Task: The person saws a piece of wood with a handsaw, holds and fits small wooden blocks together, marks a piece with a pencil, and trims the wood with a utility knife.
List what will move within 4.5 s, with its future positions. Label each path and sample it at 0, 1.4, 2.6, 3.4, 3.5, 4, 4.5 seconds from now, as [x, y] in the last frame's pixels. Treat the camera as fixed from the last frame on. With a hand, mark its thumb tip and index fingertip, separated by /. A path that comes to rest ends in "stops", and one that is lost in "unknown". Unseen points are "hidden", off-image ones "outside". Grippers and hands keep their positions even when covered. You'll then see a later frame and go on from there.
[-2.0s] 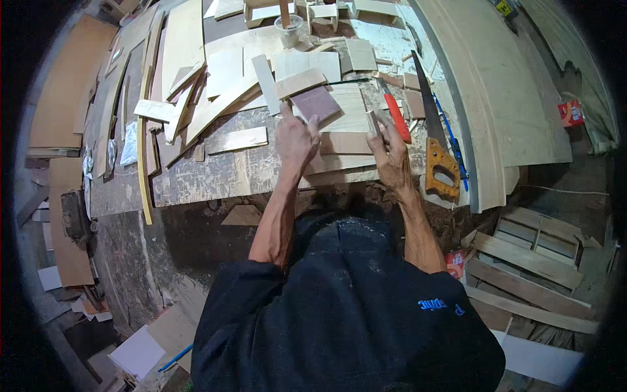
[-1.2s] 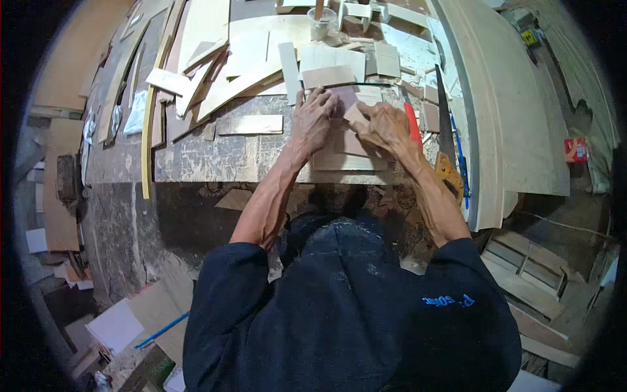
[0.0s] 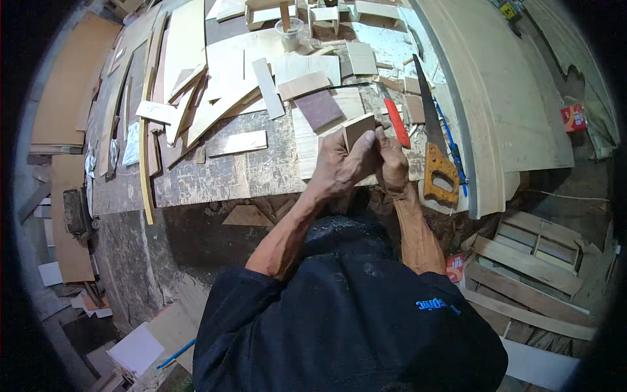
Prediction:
small plywood block: [360, 132] [362, 127] [338, 110] [382, 120] [384, 112] [384, 111] [378, 116]
red utility knife: [395, 119] [395, 119] [395, 119] [399, 111] [400, 109] [404, 103] [402, 116]
left hand: [372, 136]/[376, 128] [341, 124]/[337, 116] [323, 106]/[319, 82] [386, 117]/[390, 110] [395, 120]/[396, 112] [382, 123]/[387, 99] [388, 122]/[386, 112]
right hand: [377, 134]/[362, 140] [361, 138]/[359, 131] [338, 116]/[342, 109] [402, 107]/[381, 106] [402, 112]/[391, 104] [409, 120]/[406, 96] [410, 121]/[405, 110]

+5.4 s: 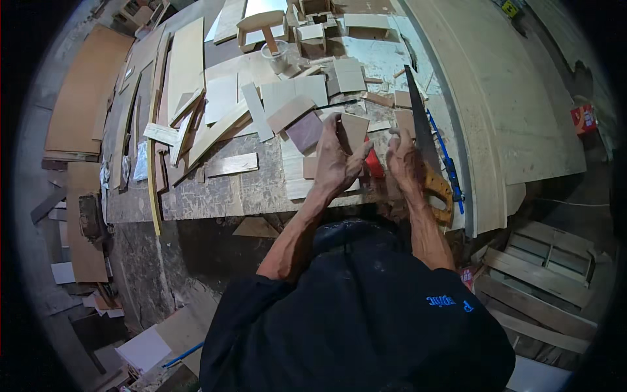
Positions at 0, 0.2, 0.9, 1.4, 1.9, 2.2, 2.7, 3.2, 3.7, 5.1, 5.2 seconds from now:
small plywood block: [353, 132] [354, 136] [321, 146] [320, 138] [327, 135] [331, 137] [343, 143] [345, 148] [354, 147] [361, 150] [363, 151]
red utility knife: [373, 163] [369, 147] [360, 144] [361, 141] [378, 148] [382, 148] [373, 149] [380, 150] [394, 148] [399, 127] [396, 129]
left hand: [371, 144]/[345, 115] [369, 147]/[341, 118] [321, 136]/[329, 127] [330, 137]/[336, 127] [334, 141]/[338, 126] [335, 143]/[335, 121] [343, 145]/[346, 125] [346, 153]/[350, 130] [354, 154]/[361, 135] [356, 135]/[361, 128] [358, 137]/[365, 133]
right hand: [392, 138]/[391, 134] [367, 150]/[375, 140] [361, 148]/[372, 145] [361, 149]/[375, 144] [384, 131]/[378, 138] [388, 127]/[375, 138] [368, 147]/[373, 146] [370, 150]/[378, 147] [385, 143]/[392, 143] [375, 124]/[373, 124] [373, 127]/[368, 120]

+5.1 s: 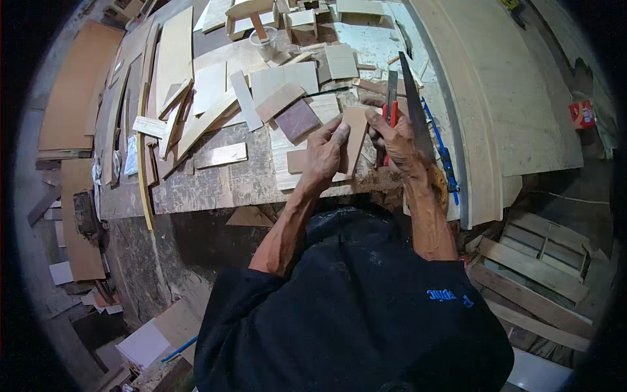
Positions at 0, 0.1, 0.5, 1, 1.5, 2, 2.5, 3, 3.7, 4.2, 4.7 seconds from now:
small plywood block: [352, 139] [354, 141] [357, 139] [347, 141] [371, 136] stops
small plywood block: [299, 161] [299, 161] [299, 161] [299, 161] [335, 157] [330, 143] [326, 149] [331, 139] [329, 131] [333, 130] [335, 138]
red utility knife: [391, 116] [388, 118] [386, 116] [398, 126] [396, 122] [389, 125] [376, 123] hidden hidden [363, 138] [367, 134]
left hand: [346, 123]/[352, 116] [349, 125]/[356, 121] [350, 123]/[361, 144] [345, 126]/[361, 138] [334, 152]/[325, 142] [337, 150]/[331, 132] [316, 132]/[340, 140] [320, 132]/[341, 137] [323, 130]/[341, 135] [327, 131]/[341, 141] [321, 136]/[346, 137]
right hand: [367, 112]/[364, 111] [364, 115]/[359, 107] [360, 119]/[360, 111] [377, 116]/[378, 129] [383, 123]/[393, 131] [377, 125]/[386, 135] [373, 119]/[375, 127] [355, 126]/[364, 133] [354, 123]/[365, 136] [348, 130]/[362, 142] [370, 124]/[376, 136]

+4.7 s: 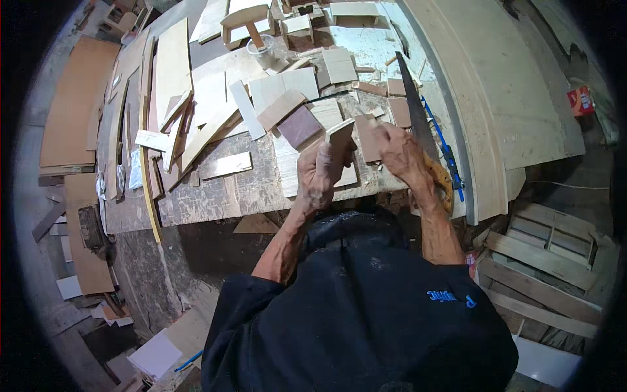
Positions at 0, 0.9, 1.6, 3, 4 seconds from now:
small plywood block: [367, 138] [367, 138] [367, 138] [355, 134] [329, 152]
small plywood block: [339, 144] [338, 171] [270, 174] [256, 174] [256, 174]
small plywood block: [281, 110] [281, 110] [281, 110] [293, 108] [315, 150]
red utility knife: [368, 137] [373, 134] [377, 128] [375, 124] [371, 143]
left hand: [325, 143]/[349, 142] [335, 144]/[354, 152] [272, 157]/[264, 150] [298, 123]/[282, 103] [315, 176]/[312, 146]
right hand: [371, 128]/[379, 139] [351, 132]/[356, 142] [378, 130]/[384, 119] [366, 139]/[373, 129] [350, 157]/[350, 146]

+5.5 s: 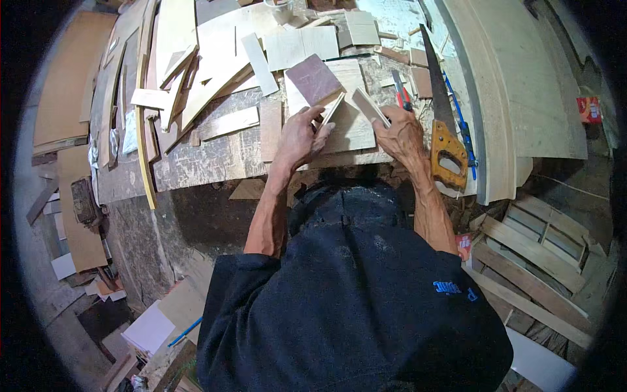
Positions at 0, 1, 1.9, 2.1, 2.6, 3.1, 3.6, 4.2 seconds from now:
small plywood block: [370, 108] [367, 115] [367, 113] [372, 111] [369, 110] [374, 109] [366, 115] [358, 119]
small plywood block: [333, 109] [339, 115] [338, 111] [340, 109] [353, 108] [368, 109] [361, 115] [352, 119]
left hand: [332, 122]/[324, 114] [346, 115]/[344, 108] [351, 112]/[341, 99] [346, 110]/[343, 100] [352, 110]/[363, 103] [359, 108]/[365, 108] [364, 118]/[361, 110] [357, 124]/[348, 95]
right hand: [377, 120]/[380, 115] [368, 123]/[379, 99] [367, 125]/[377, 97] [373, 122]/[384, 96] [375, 123]/[387, 93] [372, 127]/[382, 98] [369, 129]/[368, 106] [359, 131]/[361, 106]

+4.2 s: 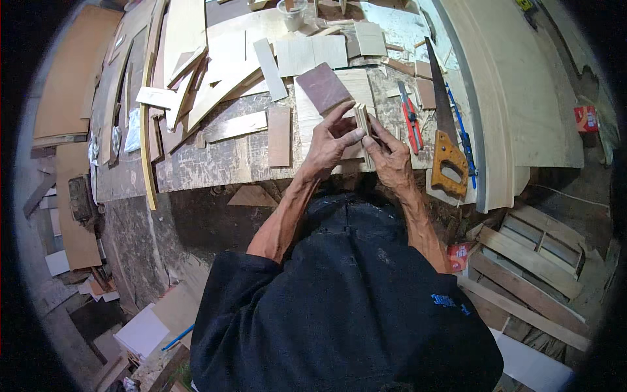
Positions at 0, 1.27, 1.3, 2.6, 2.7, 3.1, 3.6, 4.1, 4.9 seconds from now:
small plywood block: [365, 127] [360, 125] [360, 124] hidden hidden hidden hidden [379, 117] [373, 120]
small plywood block: [360, 127] [354, 123] [354, 123] [368, 119] [367, 118] [371, 123] [373, 122] [365, 95] hidden
left hand: [364, 132]/[355, 104] [363, 121]/[360, 108] [363, 121]/[362, 110] [360, 108]/[362, 95] [359, 109]/[360, 96] [358, 111]/[366, 105] [363, 110]/[369, 101] [380, 116]/[374, 98] [360, 113]/[361, 108]
right hand: [366, 140]/[368, 115] [365, 141]/[366, 115] [364, 142]/[365, 115] [401, 125]/[389, 121] [398, 126]/[385, 125] [410, 119]/[392, 121] [395, 129]/[391, 129] [397, 136]/[392, 126] [392, 136]/[393, 119]

